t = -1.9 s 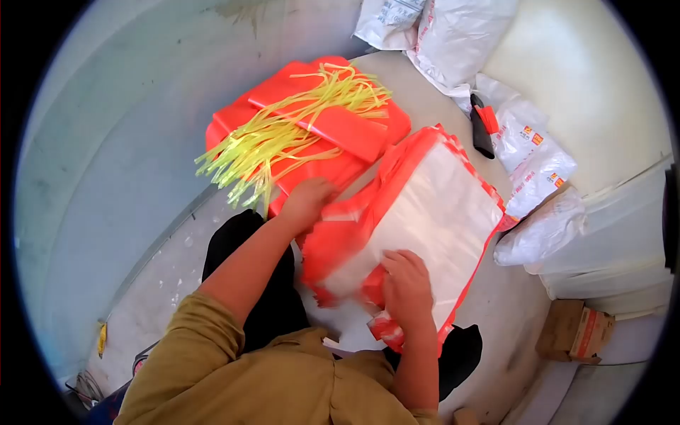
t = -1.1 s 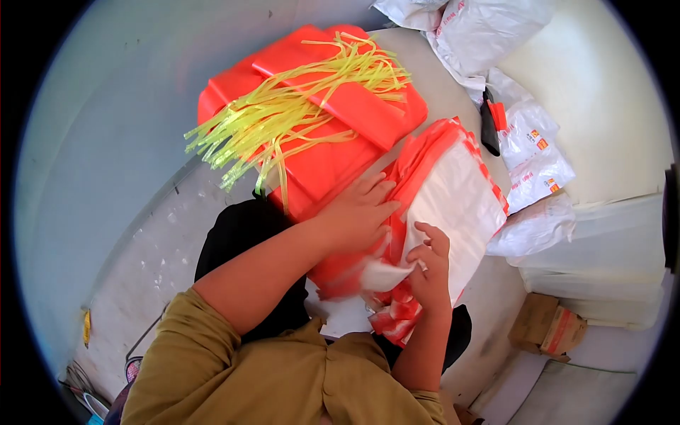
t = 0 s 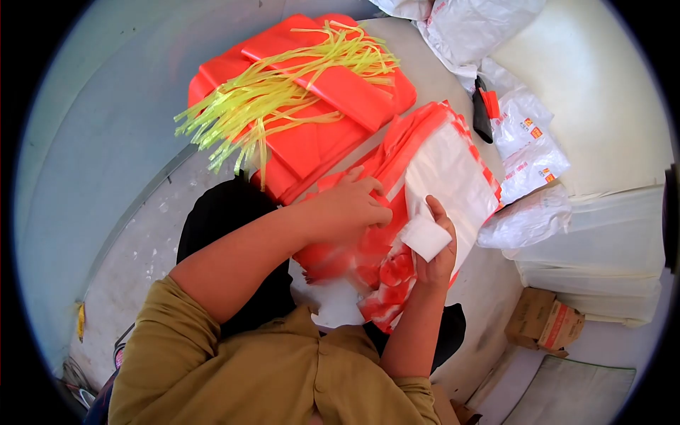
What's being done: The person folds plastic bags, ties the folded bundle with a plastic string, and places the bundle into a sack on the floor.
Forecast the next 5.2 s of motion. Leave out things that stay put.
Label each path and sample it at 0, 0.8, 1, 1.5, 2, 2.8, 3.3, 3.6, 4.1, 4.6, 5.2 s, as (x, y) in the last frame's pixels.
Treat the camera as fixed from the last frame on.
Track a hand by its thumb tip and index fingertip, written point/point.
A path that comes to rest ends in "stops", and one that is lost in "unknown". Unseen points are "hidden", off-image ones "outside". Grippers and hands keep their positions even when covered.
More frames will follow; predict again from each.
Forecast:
stack of white and red-striped plastic bags: (436, 189) (434, 187) (432, 187) (433, 185) (423, 189) (414, 194) stops
left hand: (363, 226)/(372, 229) (365, 256)/(373, 233) (363, 249)/(372, 240) (334, 265)/(342, 268) (356, 249)/(370, 223) (330, 187)/(340, 182) (337, 201)/(346, 195) (329, 214)/(339, 206) (321, 210)/(329, 208) (334, 187)/(342, 170) (357, 192)/(359, 167)
right hand: (442, 222)/(429, 210) (436, 221)/(430, 230) (435, 221)/(427, 229) (409, 228)/(411, 237) (394, 238)/(391, 237) (364, 232)/(348, 207) (363, 226)/(353, 191) (364, 227)/(354, 192) (356, 230)/(345, 196) (363, 248)/(348, 229) (468, 237)/(464, 201)

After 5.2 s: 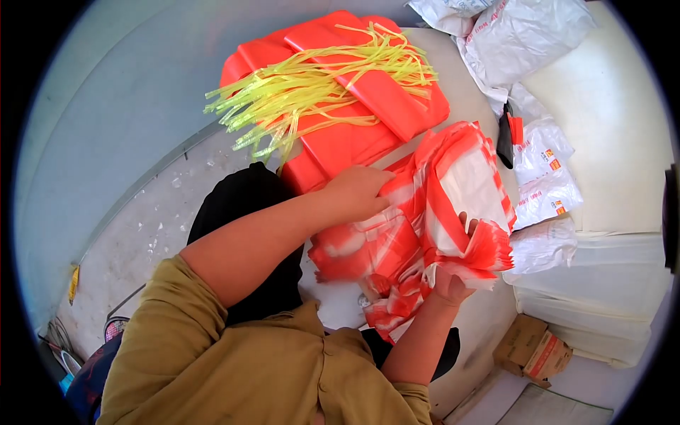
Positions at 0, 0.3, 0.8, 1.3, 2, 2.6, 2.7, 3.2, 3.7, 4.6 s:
stack of white and red-striped plastic bags: (441, 210) (447, 210) (456, 211) (453, 211) (451, 211) (452, 212) (450, 211) (460, 205) (460, 235) (460, 259)
left hand: (386, 200)/(390, 176) (387, 202)/(397, 186) (409, 227)/(418, 222) (364, 244)/(374, 237) (393, 211)/(400, 190) (401, 196)/(396, 187) (402, 194)/(393, 191) (414, 175)/(409, 216) (392, 214)/(387, 224) (407, 297)/(426, 287)
right hand: (485, 261)/(486, 226) (504, 263)/(512, 235) (516, 263)/(526, 235) (513, 263)/(522, 232) (510, 260)/(516, 229) (511, 265)/(508, 224) (498, 260)/(495, 221) (432, 262)/(434, 224) (399, 255)/(417, 227) (447, 324)/(460, 312)

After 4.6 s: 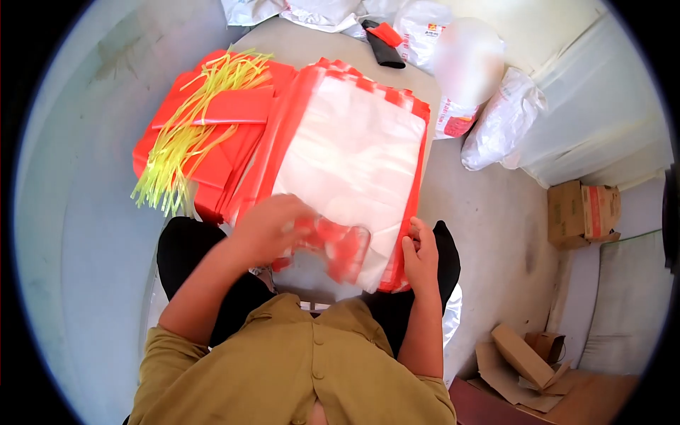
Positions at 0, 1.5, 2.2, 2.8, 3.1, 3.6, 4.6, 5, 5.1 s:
stack of white and red-striped plastic bags: (345, 170) (366, 168) (355, 166) (361, 168) (362, 167) (375, 151) (358, 135) (349, 138) (355, 134)
left hand: (300, 233)/(311, 214) (349, 163)/(349, 173) (366, 176)/(357, 200) (375, 227)/(360, 230) (385, 194)/(382, 193) (345, 108)/(353, 106) (342, 72)/(347, 74) unknown
right hand: (407, 239)/(413, 219) (407, 238)/(416, 218) (390, 239)/(398, 208) (410, 218)/(403, 204) (416, 209)/(409, 189) (403, 207)/(404, 189) (389, 157)/(399, 133) (375, 161)/(392, 141) (375, 163)/(392, 140)

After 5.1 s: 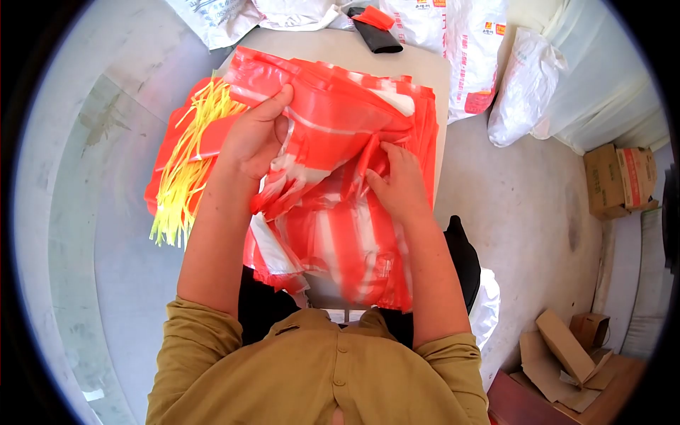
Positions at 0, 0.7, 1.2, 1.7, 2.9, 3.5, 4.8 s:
stack of white and red-striped plastic bags: (335, 149) (336, 152) (335, 146) (328, 151) (348, 189) (342, 194) (350, 183)
left hand: (287, 87)/(299, 85) (288, 88)/(298, 85) (288, 66)/(295, 62) (286, 61)/(294, 57) (359, 145)/(364, 140) (373, 271)/(397, 254) (275, 211)/(261, 177)
right hand: (371, 173)/(386, 142) (376, 189)/(390, 175) (376, 167)/(370, 157) (373, 183)/(366, 167) (405, 287)/(408, 264) (441, 268)/(427, 250) (487, 264)/(495, 251)

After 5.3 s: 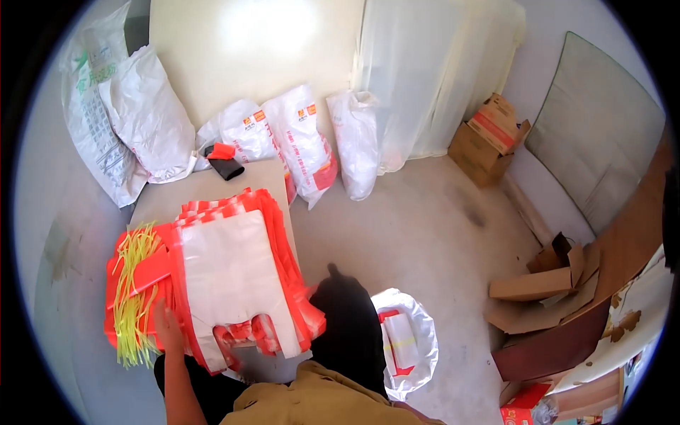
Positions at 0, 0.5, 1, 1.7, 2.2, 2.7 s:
left hand: (170, 311)/(164, 301) (142, 340)/(134, 339) (147, 337)/(147, 340) stops
right hand: (376, 381)/(377, 381) (364, 331)/(364, 327) (357, 311)/(357, 307) (358, 311)/(358, 307) (361, 313)/(360, 309) (369, 306)/(367, 301)

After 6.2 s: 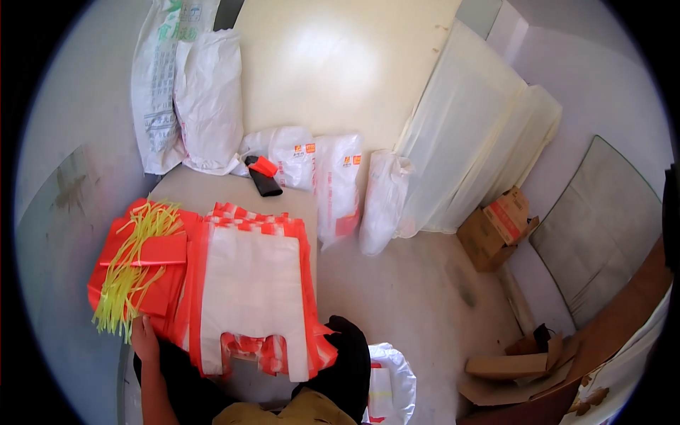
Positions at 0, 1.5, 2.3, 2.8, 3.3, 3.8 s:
right hand: outside (361, 421)/(364, 422) outside (364, 415)/(365, 414) (363, 423)/(362, 423) (363, 422)/(363, 419)

